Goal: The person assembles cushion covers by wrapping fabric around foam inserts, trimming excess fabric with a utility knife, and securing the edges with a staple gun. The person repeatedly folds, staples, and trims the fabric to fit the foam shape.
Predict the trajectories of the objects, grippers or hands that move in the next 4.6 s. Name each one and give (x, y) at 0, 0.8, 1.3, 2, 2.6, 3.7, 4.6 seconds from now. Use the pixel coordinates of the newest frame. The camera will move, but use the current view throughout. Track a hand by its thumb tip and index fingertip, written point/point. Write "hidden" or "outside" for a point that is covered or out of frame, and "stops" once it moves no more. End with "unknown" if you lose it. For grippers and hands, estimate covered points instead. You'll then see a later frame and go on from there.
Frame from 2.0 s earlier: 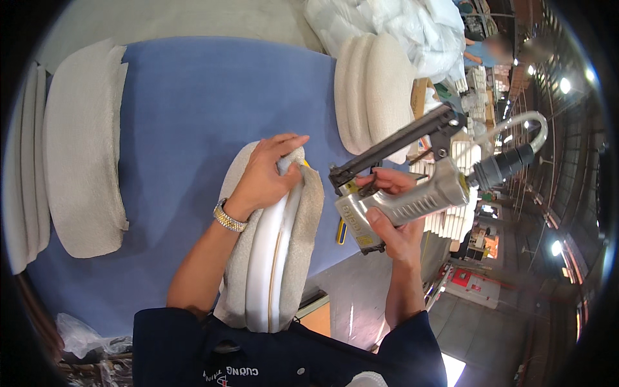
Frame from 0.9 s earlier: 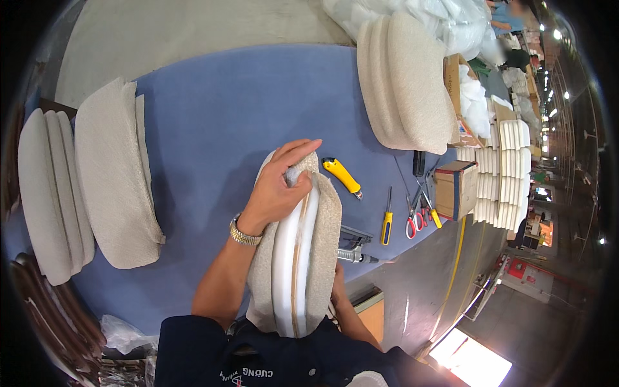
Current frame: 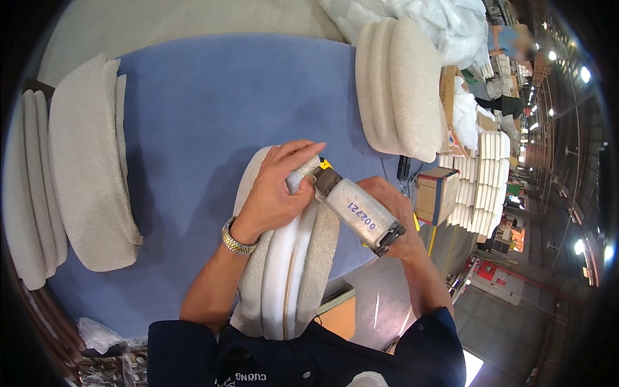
silver pneumatic staple gun: (360, 211) (345, 216) (341, 222) (343, 220) (344, 217) (346, 217) (315, 237)
foam cushion with beige fabric cover: (285, 247) (288, 232) (288, 233) (288, 228) (288, 229) (270, 248) (270, 251)
left hand: (301, 182)/(323, 146) (298, 190)/(320, 148) (315, 139)/(314, 164) (314, 140)/(312, 167) (317, 140)/(312, 167) (293, 129)/(299, 154) (281, 138)/(296, 139)
right hand: (351, 227)/(352, 196) (344, 244)/(342, 192) (342, 245)/(340, 194) (343, 240)/(337, 187) (347, 239)/(340, 184) (340, 238)/(344, 209) (298, 180)/(302, 179)

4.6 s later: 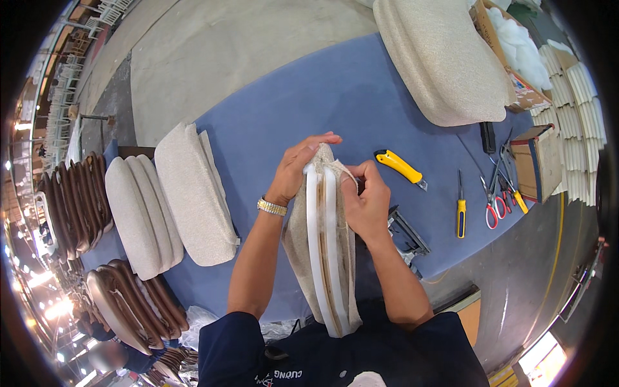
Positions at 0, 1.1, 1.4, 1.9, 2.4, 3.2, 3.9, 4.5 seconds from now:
foam cushion with beige fabric cover: (324, 242) (323, 246) (333, 254) (286, 333) (279, 345) (298, 327) (311, 278) (294, 340)
left hand: (315, 144)/(336, 141) (317, 158)/(325, 128) (289, 174)/(288, 143) (229, 330)/(219, 315) (254, 337)/(236, 326) (237, 318)/(228, 303) (213, 300)/(224, 293) (212, 322)/(238, 319)
right hand: (342, 176)/(349, 174) (328, 155)/(328, 149) (305, 175)/(299, 162) (259, 337)/(238, 317) (249, 332)/(257, 325) (241, 316)/(249, 307) (419, 222)/(397, 212) (391, 243)/(385, 228)

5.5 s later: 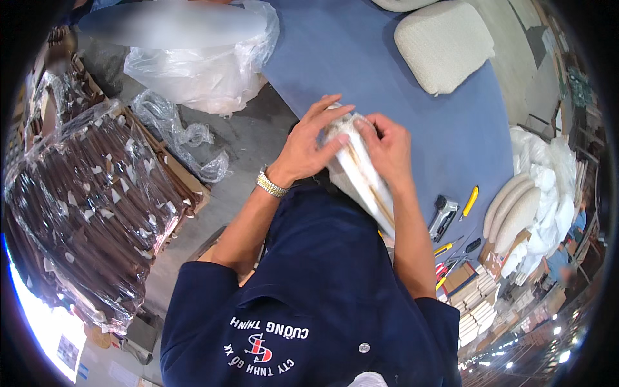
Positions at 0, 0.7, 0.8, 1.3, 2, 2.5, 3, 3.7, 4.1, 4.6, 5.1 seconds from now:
foam cushion with beige fabric cover: (364, 179) (381, 182) (383, 184) (379, 184) (377, 193) (381, 191) (378, 196) (393, 180) (389, 181) (388, 177) (386, 175)
left hand: (340, 128)/(347, 108) (327, 116)/(334, 105) (325, 114)/(335, 99) (326, 101)/(333, 94) (315, 117)/(315, 109) (327, 111)/(322, 106) (318, 116)/(323, 112) (345, 130)/(348, 127) (344, 138)/(351, 136) stops
right hand: (357, 123)/(359, 124) (346, 115)/(353, 116) (345, 113)/(350, 111) (343, 110)/(346, 111) (329, 118)/(336, 110) (339, 122)/(344, 116) (334, 127)/(339, 120) (366, 127)/(362, 109) (370, 136)/(361, 123) (377, 135)/(364, 122) (371, 124)/(364, 116)

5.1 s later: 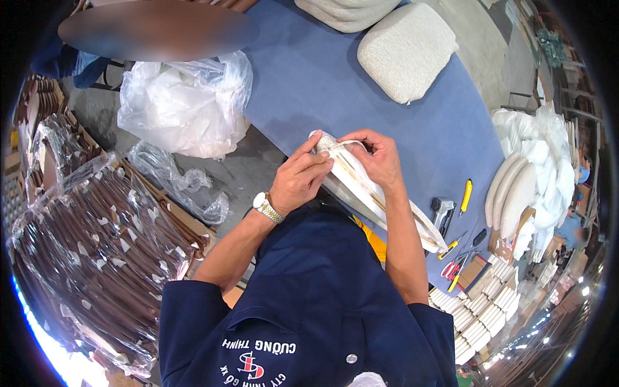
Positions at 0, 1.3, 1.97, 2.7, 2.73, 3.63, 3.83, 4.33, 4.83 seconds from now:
foam cushion with beige fabric cover: (372, 192) (378, 227) (386, 202) (380, 203) (378, 202) (374, 197) (375, 197) (375, 198) (368, 202)
yellow utility knife: (466, 196) (466, 196) (464, 189) (372, 221) (371, 220) (364, 214) (365, 211) (417, 215) (352, 169)
left hand: (327, 167)/(332, 163) (291, 204)/(288, 172) (329, 167)/(314, 134) (333, 177)/(332, 146) (333, 178)/(332, 147) (327, 178)/(327, 144) (328, 175)/(329, 144) (332, 174)/(332, 145) (328, 178)/(328, 149)
right hand: (350, 148)/(342, 142) (423, 225)/(425, 217) (460, 188)/(464, 190) (364, 208)/(352, 200) (363, 207)/(351, 199) (356, 205)/(346, 196) (355, 203)/(347, 193) (386, 187)/(386, 174) (348, 169)/(344, 160)

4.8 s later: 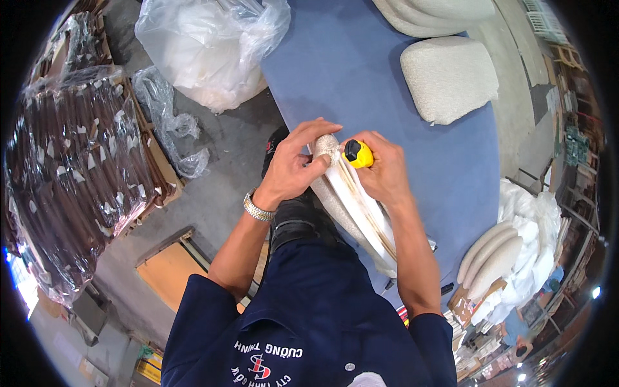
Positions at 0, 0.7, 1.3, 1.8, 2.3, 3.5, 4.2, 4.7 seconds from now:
foam cushion with beige fabric cover: (358, 203) (361, 205) (366, 206) (370, 204) (377, 203) (358, 216) (351, 212) (359, 221)
yellow utility knife: (358, 154) (406, 172) (355, 219) (356, 216) (353, 213) (359, 167) (364, 153) (356, 161)
left hand: (323, 159)/(337, 127) (326, 160)/(329, 122) (317, 165)/(333, 121) (321, 161)/(336, 121) (324, 157)/(339, 120) (321, 161)/(335, 128) (317, 164)/(328, 129) (316, 154)/(318, 124)
right hand: (349, 158)/(348, 147) (378, 151)/(380, 142) (340, 210)/(334, 201) (343, 213)/(337, 205) (341, 207)/(338, 201) (355, 168)/(345, 146) (332, 151)/(337, 148) (334, 157)/(339, 143)

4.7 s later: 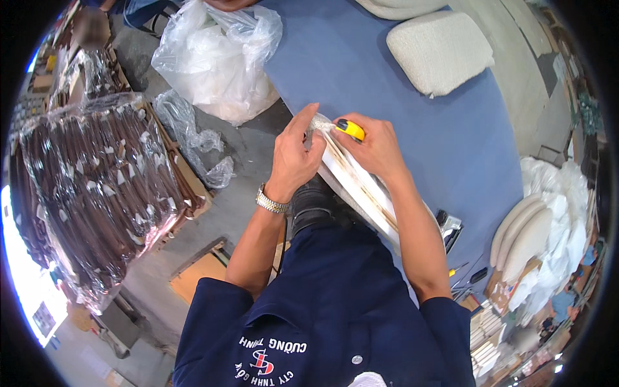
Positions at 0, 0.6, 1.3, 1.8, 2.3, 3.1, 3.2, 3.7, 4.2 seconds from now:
foam cushion with beige fabric cover: (368, 192) (361, 201) (358, 202) (352, 201) (355, 198) (353, 200) (350, 202) (346, 207) (371, 197)
yellow utility knife: (351, 130) (324, 129) (315, 118) (295, 116) (303, 113) (298, 111) (291, 115) (283, 121) (350, 113)
left hand: (317, 133)/(315, 106) (300, 136)/(299, 114) (288, 132)/(292, 115) (273, 136)/(277, 116) (283, 127)/(286, 109) (276, 130)/(281, 111) (270, 134)/(275, 116) (269, 139)/(276, 119) (311, 135)/(319, 101)
right hand: (335, 133)/(338, 121) (321, 142)/(324, 124) (317, 132)/(319, 120) (300, 134)/(300, 120) (310, 129)/(306, 114) (302, 122)/(306, 114) (294, 127)/(298, 119) (292, 130)/(290, 121) (335, 125)/(341, 114)

